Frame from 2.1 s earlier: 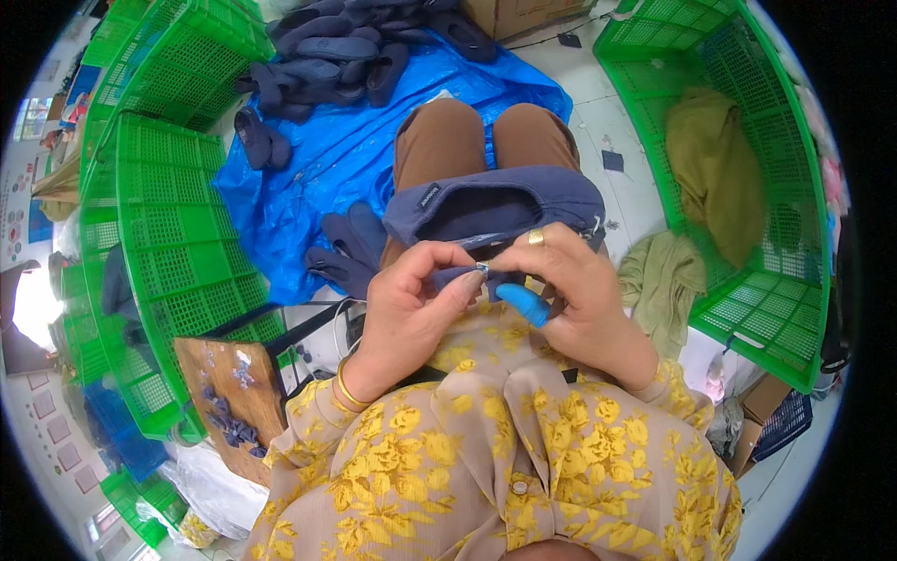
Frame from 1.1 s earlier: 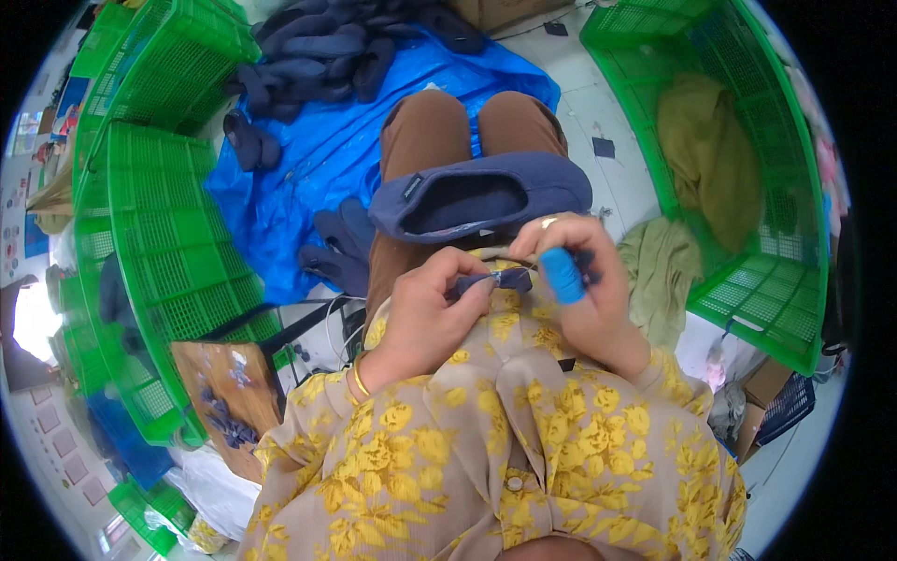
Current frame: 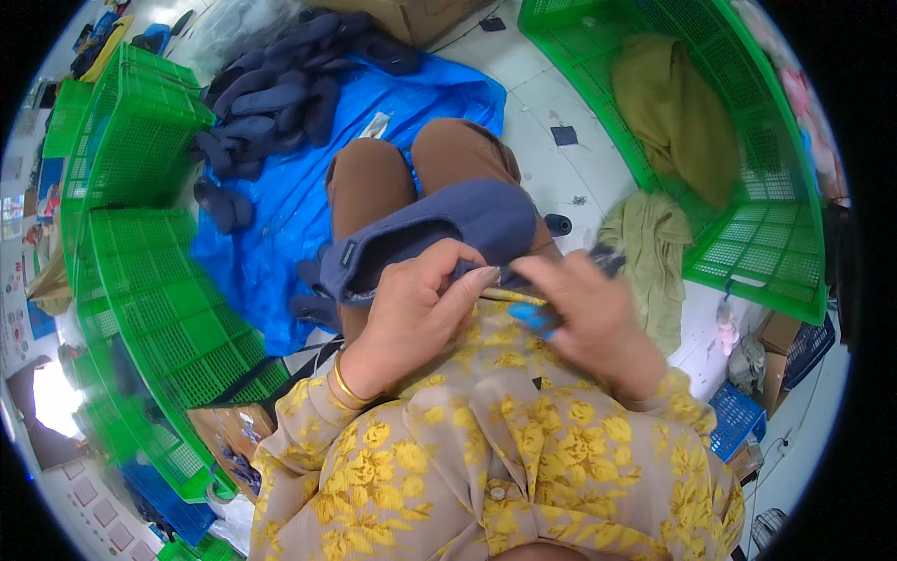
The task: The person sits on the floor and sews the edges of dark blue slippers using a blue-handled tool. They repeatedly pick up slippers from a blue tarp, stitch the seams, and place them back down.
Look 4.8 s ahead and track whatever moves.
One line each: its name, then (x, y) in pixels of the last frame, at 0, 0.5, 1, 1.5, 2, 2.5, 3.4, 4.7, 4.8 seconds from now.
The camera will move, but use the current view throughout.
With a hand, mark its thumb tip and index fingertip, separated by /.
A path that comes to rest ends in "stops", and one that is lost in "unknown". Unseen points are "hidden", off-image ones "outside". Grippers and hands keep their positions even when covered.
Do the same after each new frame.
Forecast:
small navy fabric bow: (491, 275) (493, 235) (488, 245) (481, 243) (476, 243) (471, 255) (470, 257) stops
black thread snips: (596, 266) (531, 245) (531, 254) (523, 252) (526, 250) (531, 256) (529, 255) (523, 237) (523, 236)
left hand: (485, 275)/(482, 274) (461, 247)/(467, 253) (461, 257)/(468, 252) (459, 251)/(462, 249) (476, 235)/(465, 255) (460, 253)/(455, 263) (462, 258)/(467, 251) (466, 263)/(476, 256) (467, 263)/(475, 256)
right hand: (553, 310)/(525, 266) (505, 247)/(502, 235) (502, 259)/(498, 249) (494, 257)/(495, 248) (488, 265)/(493, 256) (505, 269)/(506, 260) (507, 288)/(488, 263) (479, 252)/(474, 239) (480, 251)/(475, 240)

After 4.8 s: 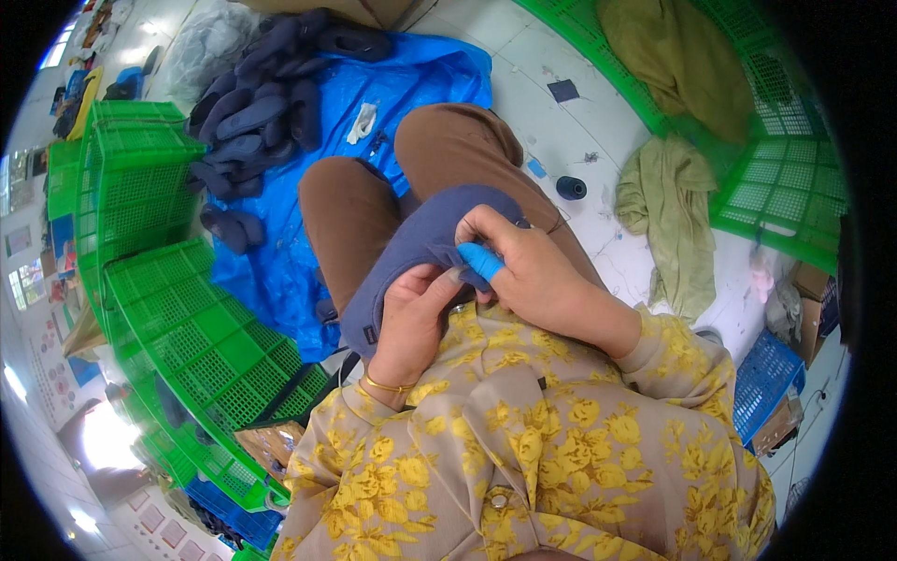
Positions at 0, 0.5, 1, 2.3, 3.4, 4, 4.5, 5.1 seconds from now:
dark blue slipper: (418, 247) (410, 250) (422, 246) (421, 256) (415, 250) (413, 251) (411, 250) (397, 261)
small navy fabric bow: (457, 266) (443, 261) (461, 262) (471, 255) (487, 258) (480, 264) (481, 258) hidden
black thread snips: (519, 230) hidden hidden (523, 229) (522, 236) (507, 234) (500, 235) (466, 246)
sewing needle with dark thread: hidden (697, 22) hidden hidden (492, 250) hidden hidden hidden
left hand: (460, 271)/(469, 260) (439, 264)/(444, 273) (458, 261)/(455, 274) (470, 268)/(461, 272) (462, 259)/(473, 262) (464, 259)/(474, 258) stops
right hand: (472, 255)/(465, 244) (729, 54)/(699, 28) (778, 115)/(771, 100) (508, 285)/(501, 272) (523, 243)/(492, 241) (494, 250)/(499, 236) (498, 244)/(482, 213) (459, 279)/(425, 282)

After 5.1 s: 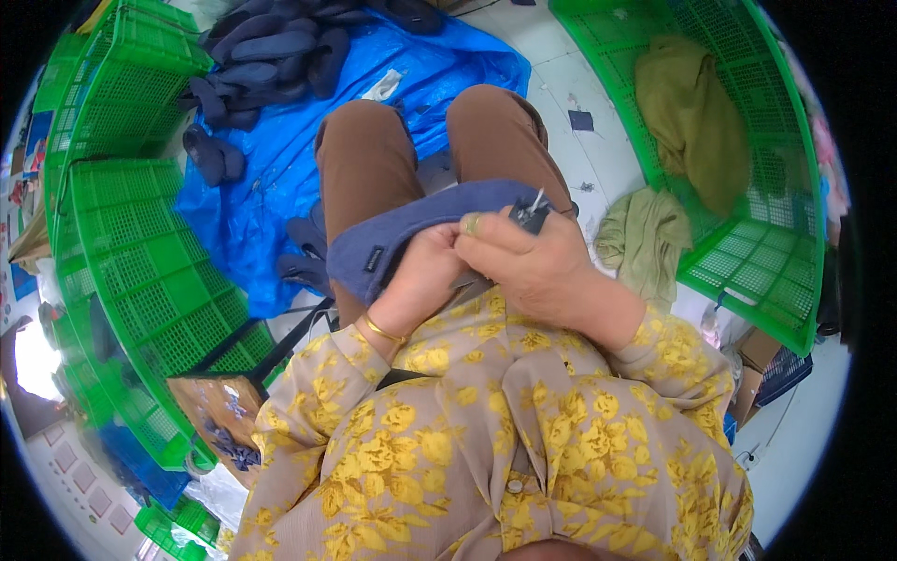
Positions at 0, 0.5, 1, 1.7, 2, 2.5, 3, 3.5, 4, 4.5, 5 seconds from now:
dark blue slipper: (423, 220) (377, 154) (389, 176) (411, 191) (413, 192) (409, 194) (408, 192) (414, 188) (416, 182) (404, 188) (403, 185)
small navy fabric bow: hidden hidden (435, 268) (430, 287) (430, 291) (427, 298) (425, 295) (431, 293) (411, 288) stops
black thread snips: (524, 219) (601, 121) (545, 186) (498, 240) (493, 236) (486, 246) (479, 250) (477, 254) (477, 233) (494, 253) (481, 266)
sewing needle with dark thread: hidden hidden hidden (447, 273) (444, 279) (441, 291) (433, 288) (433, 286) (435, 273) (437, 257) (427, 275)
left hand: (489, 239)/(497, 234) (437, 260)/(413, 233) (423, 285)/(415, 255) (428, 303)/(408, 283) (426, 304)/(414, 286) (421, 311)/(411, 294) (419, 306)/(413, 289) (421, 305)/(418, 283) (416, 296)/(415, 279) (412, 300)/(400, 285) (409, 298)/(397, 286)
right hand: (502, 249)/(477, 241) (574, 115)/(545, 99) unknown

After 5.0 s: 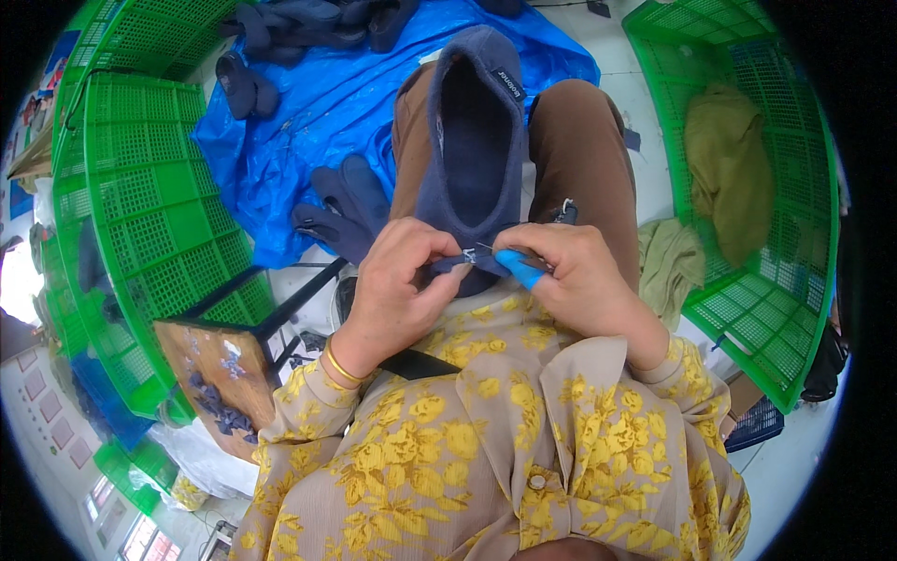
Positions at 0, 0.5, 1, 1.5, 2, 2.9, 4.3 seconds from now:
dark blue slipper: (476, 151) (475, 152) (473, 151) (470, 152) (458, 147) (473, 150) (472, 151)
black thread snips: (540, 250) (531, 253) (507, 245) (520, 246) (478, 255) (550, 224) (510, 266)
right hand: (527, 269)/(500, 246) (522, 270)/(497, 249) (507, 259)/(488, 245) (518, 247)/(484, 238) (484, 253)/(463, 227) (525, 237)/(513, 221) (511, 283)/(492, 258)

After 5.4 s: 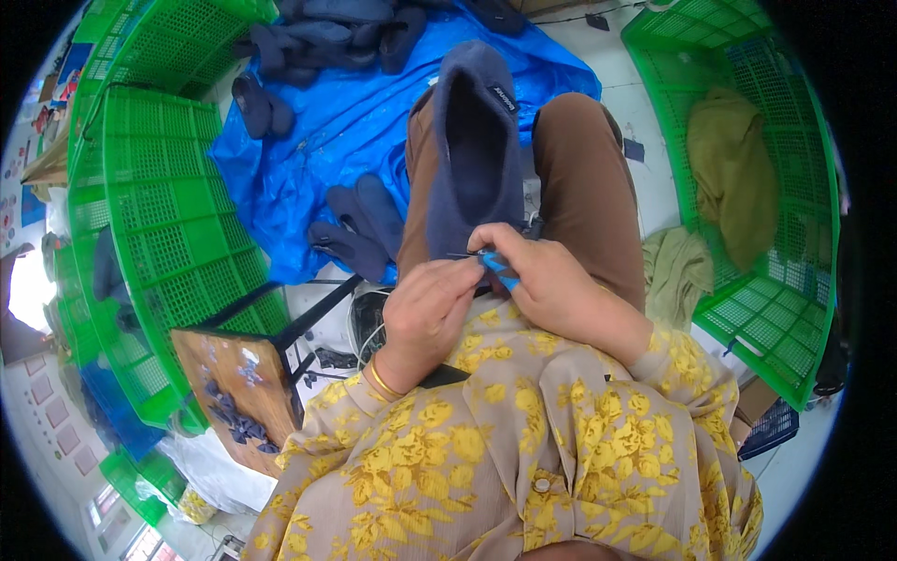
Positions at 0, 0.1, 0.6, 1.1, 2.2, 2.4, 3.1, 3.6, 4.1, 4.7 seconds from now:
dark blue slipper: (475, 161) (482, 159) (478, 159) (510, 138) (492, 226) (492, 226) (492, 226) (502, 230) (515, 232) (495, 237)
small navy fabric bow: hidden hidden hidden hidden (552, 173) (552, 173) (552, 173) (551, 180) (554, 194) (558, 192)
black thread snips: (498, 255) (515, 251) (471, 242) (452, 206) (650, 215) (629, 228) (644, 248) (634, 248) (723, 353) (587, 226)
sewing needle with dark thread: (461, 255) (465, 257) hidden hidden (497, 186) (445, 159) (430, 112) (524, 166) (537, 175) (553, 186)
left hand: (468, 285)/(477, 272) (473, 287)/(479, 275) (464, 284)/(473, 275) (483, 290)/(490, 277) (491, 187)/(492, 184) (437, 166)/(437, 159) (415, 128)/(421, 111) (519, 161)/(508, 163) (522, 180)/(517, 174) (553, 161)/(556, 153)
right hand: (507, 273)/(482, 245) (519, 266)/(495, 246) (495, 254)/(482, 240) (444, 213)/(421, 187) (619, 203)/(616, 194) (599, 216)/(596, 205) (615, 242)/(613, 230) (604, 243)/(600, 235) (712, 343)/(714, 359) (556, 224)/(568, 185)

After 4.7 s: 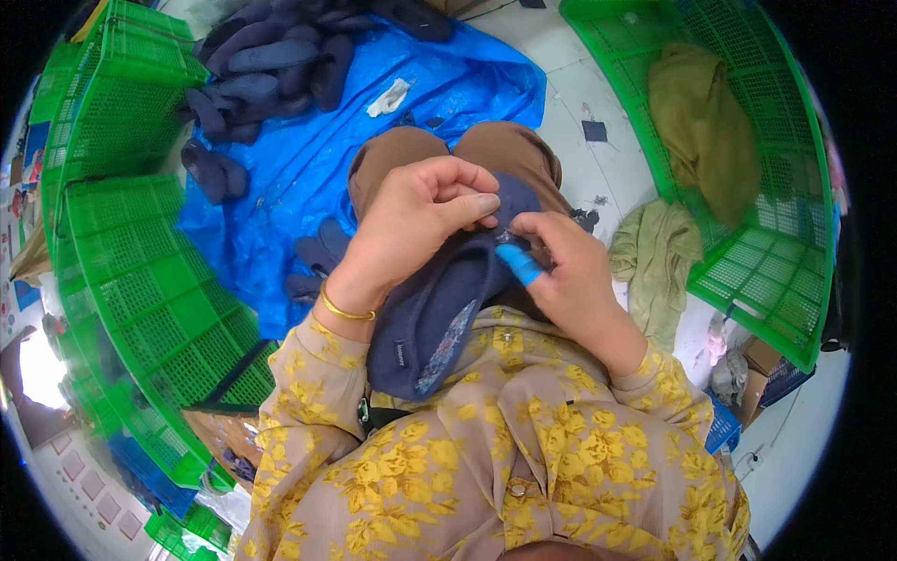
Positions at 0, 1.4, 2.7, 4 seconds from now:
dark blue slipper: (448, 288) (479, 278) (475, 283) (468, 282)
black thread snips: (544, 252) (578, 275) (560, 252) (553, 248)
sewing needle with dark thread: (500, 222) hidden (508, 240) (501, 244)
left hand: (494, 198)/(498, 186) (485, 188)/(461, 211) (487, 223)/(485, 218) (478, 218)/(485, 224)
right hand: (511, 257)/(517, 214) (541, 293)/(554, 295) (530, 260)/(524, 259) (526, 263)/(516, 242)

